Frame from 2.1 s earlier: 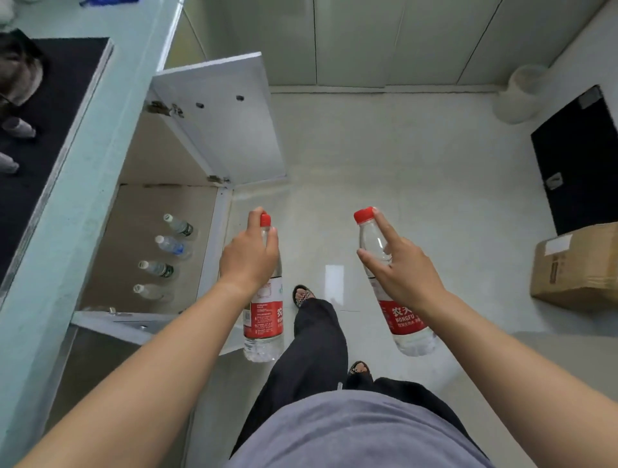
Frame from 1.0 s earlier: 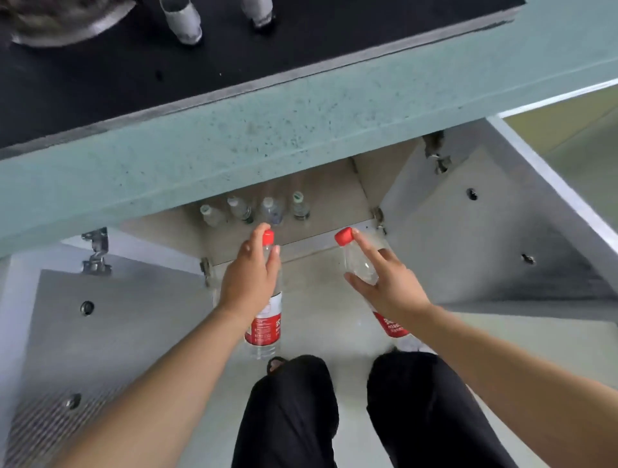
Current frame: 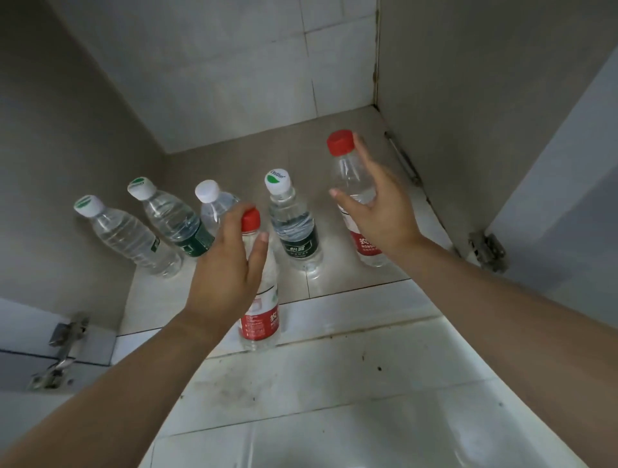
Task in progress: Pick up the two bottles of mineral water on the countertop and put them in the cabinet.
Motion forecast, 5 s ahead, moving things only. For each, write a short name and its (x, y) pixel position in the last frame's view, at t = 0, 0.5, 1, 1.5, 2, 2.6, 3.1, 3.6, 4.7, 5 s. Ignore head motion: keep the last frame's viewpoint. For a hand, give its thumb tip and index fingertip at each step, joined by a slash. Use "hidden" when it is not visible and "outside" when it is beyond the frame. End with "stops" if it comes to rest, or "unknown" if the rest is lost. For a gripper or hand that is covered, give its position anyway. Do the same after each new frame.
red-capped water bottle: (258, 288) (291, 272) (299, 264) stops
red-capped water bottle: (359, 203) (374, 217) stops
clear bottle with white-green cap: (130, 238) (130, 238) (130, 238) (130, 238) (130, 238) (132, 241) (120, 249) (130, 236) (119, 236) (122, 236)
green-label water bottle: (175, 222) (175, 222) (175, 222) (175, 222) (175, 222) (175, 222) (175, 222) (171, 223) (159, 223) (159, 223)
blue-label water bottle: (222, 214) (222, 214) (222, 214) (222, 214) (222, 214) (222, 214) (222, 214) (222, 214) (222, 214) (216, 232)
left hand: (267, 234)/(255, 207) (303, 230)/(284, 201) (309, 234)/(283, 203) (297, 262)/(274, 203) (139, 241)/(130, 204) (90, 212)/(94, 189) (78, 235)/(79, 213) (95, 210)/(98, 190) (98, 213)/(100, 195) (107, 216)/(102, 194)
right hand: (332, 190)/(359, 134) (362, 241)/(405, 193) (386, 305)/(403, 262) (379, 304)/(388, 265) (204, 209)/(216, 146) (189, 211)/(194, 189) (121, 203)/(127, 169) (132, 196)/(124, 181) (161, 202)/(174, 170) (203, 209)/(202, 187)

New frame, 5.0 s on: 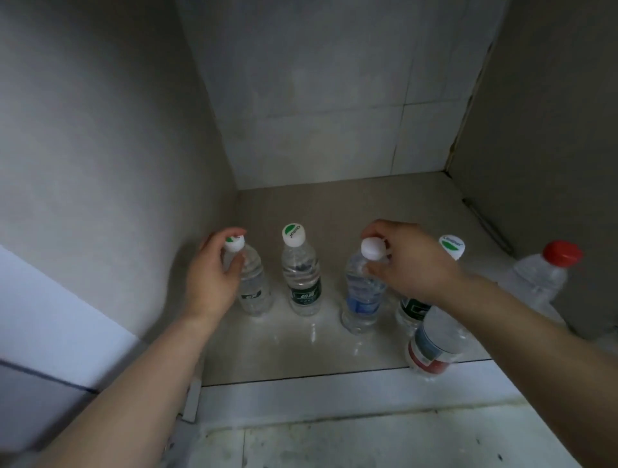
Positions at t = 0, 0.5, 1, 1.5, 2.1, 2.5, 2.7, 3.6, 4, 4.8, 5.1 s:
red-capped water bottle: (439, 340) (439, 340) (439, 340) (439, 340) (439, 340) (439, 340) (439, 340) (439, 340) (444, 331) (329, 318) (330, 317)
blue-label water bottle: (365, 287) (374, 289) (380, 291) (334, 304) (265, 323) (265, 325) (261, 323) (259, 332) (259, 330) (243, 325) (244, 321)
green-label water bottle: (425, 290) (425, 290) (428, 276) (395, 270) (349, 274) stops
left hand: (241, 254)/(243, 232) (263, 250)/(248, 208) (385, 268)/(377, 232) (326, 266)/(321, 245) (261, 288)/(256, 264) (267, 288)/(257, 268) (257, 286)/(249, 262) (277, 286)/(263, 253) (254, 299)/(257, 273) (231, 296)/(225, 265) (239, 279)/(229, 261)
right hand: (365, 263)/(363, 240) (422, 252)/(410, 219) (444, 262)/(435, 234) (395, 234)/(388, 206) (349, 255)/(341, 222) (347, 244)/(340, 214) (349, 247)/(342, 217) (371, 257)/(369, 215) (451, 325)/(438, 291) (316, 305)/(308, 272) (319, 299)/(308, 260)

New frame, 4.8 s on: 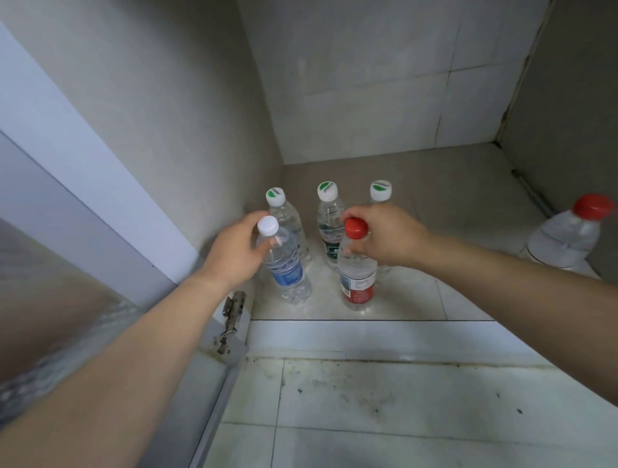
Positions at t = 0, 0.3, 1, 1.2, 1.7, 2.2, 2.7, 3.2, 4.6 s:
red-capped water bottle: (357, 266) (358, 265) (353, 264) (356, 264) (347, 259) (343, 270) (339, 262) (339, 262) (349, 265)
left hand: (276, 238)/(272, 215) (282, 226)/(274, 212) (276, 243)/(284, 213) (289, 241)/(282, 221) (282, 242)/(284, 219) (283, 241)/(281, 219) (282, 240)/(276, 218) (281, 235)/(275, 214) (348, 232)/(355, 215)
right hand: (343, 247)/(339, 221) (347, 242)/(339, 211) (345, 242)/(336, 218) (349, 240)/(341, 217) (336, 232)/(334, 211) (326, 252)/(334, 222) (328, 241)/(327, 220) (329, 239)/(328, 218) (554, 214)/(537, 193)

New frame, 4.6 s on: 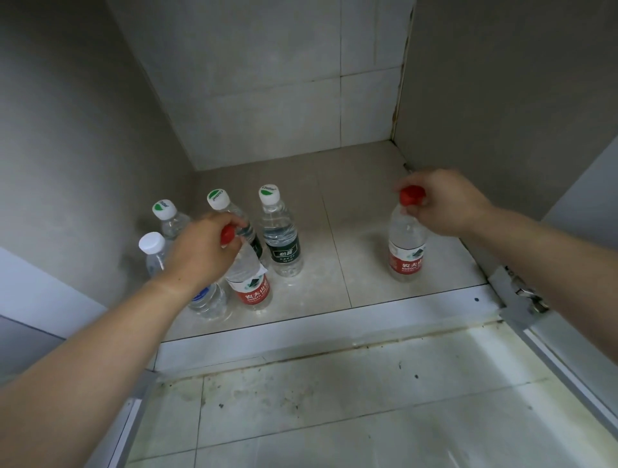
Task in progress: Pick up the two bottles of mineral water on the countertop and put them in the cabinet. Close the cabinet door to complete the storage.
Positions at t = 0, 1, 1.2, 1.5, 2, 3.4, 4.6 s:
red-capped water bottle: (245, 272) (234, 272) (234, 271) (234, 271) (232, 272) (215, 262) (215, 262)
red-capped water bottle: (408, 237) (273, 265) (271, 266) (274, 264) (275, 264) (262, 252) (262, 252)
cabinet door: (39, 386) (39, 386) (39, 386) (39, 386) (39, 386) (39, 386) outside
left hand: (238, 239)/(245, 222) (225, 243)/(221, 217) (228, 247)/(224, 219) (228, 245)/(225, 219) (227, 251)/(226, 222) unknown
right hand: (409, 205)/(397, 187) (261, 239)/(254, 214) (261, 247)/(253, 221) (265, 240)/(258, 218) (266, 243)/(257, 215) unknown

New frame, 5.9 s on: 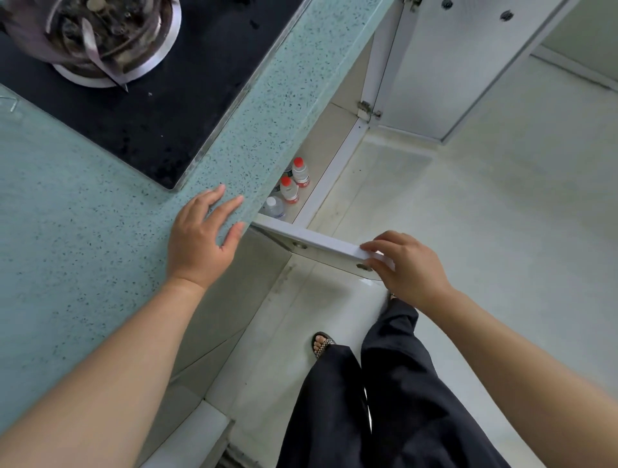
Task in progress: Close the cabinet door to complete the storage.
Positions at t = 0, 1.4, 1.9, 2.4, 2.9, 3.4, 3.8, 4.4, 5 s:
cabinet door: (323, 253) (335, 180) (331, 149) (320, 159) stops
left hand: (238, 219)/(236, 198) (313, 99)/(313, 81) (313, 101)/(313, 82) (351, 80)/(328, 66) outside outside outside outside outside
right hand: (366, 259)/(362, 249) (381, 114)/(375, 103) (356, 84)/(360, 68) (421, 49)/(421, 28) outside outside outside outside outside

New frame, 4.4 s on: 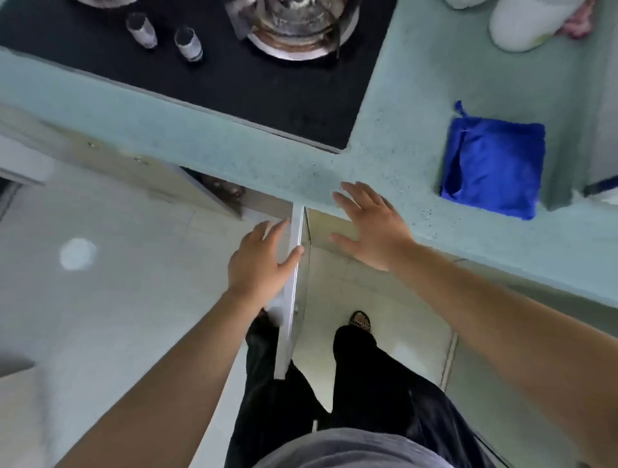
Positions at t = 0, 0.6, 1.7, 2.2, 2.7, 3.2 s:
cabinet door: (295, 290) (294, 277) (246, 223) (246, 224) (242, 211) (242, 204)
left hand: (297, 245)/(282, 218) (294, 253)/(287, 235) (183, 222)/(192, 209) (166, 216)/(166, 209) (167, 186)/(162, 178) (174, 173)/(162, 162)
right hand: (330, 231)/(335, 187) (339, 211)/(331, 189) (276, 200)/(281, 173) (267, 188)/(272, 168) stops

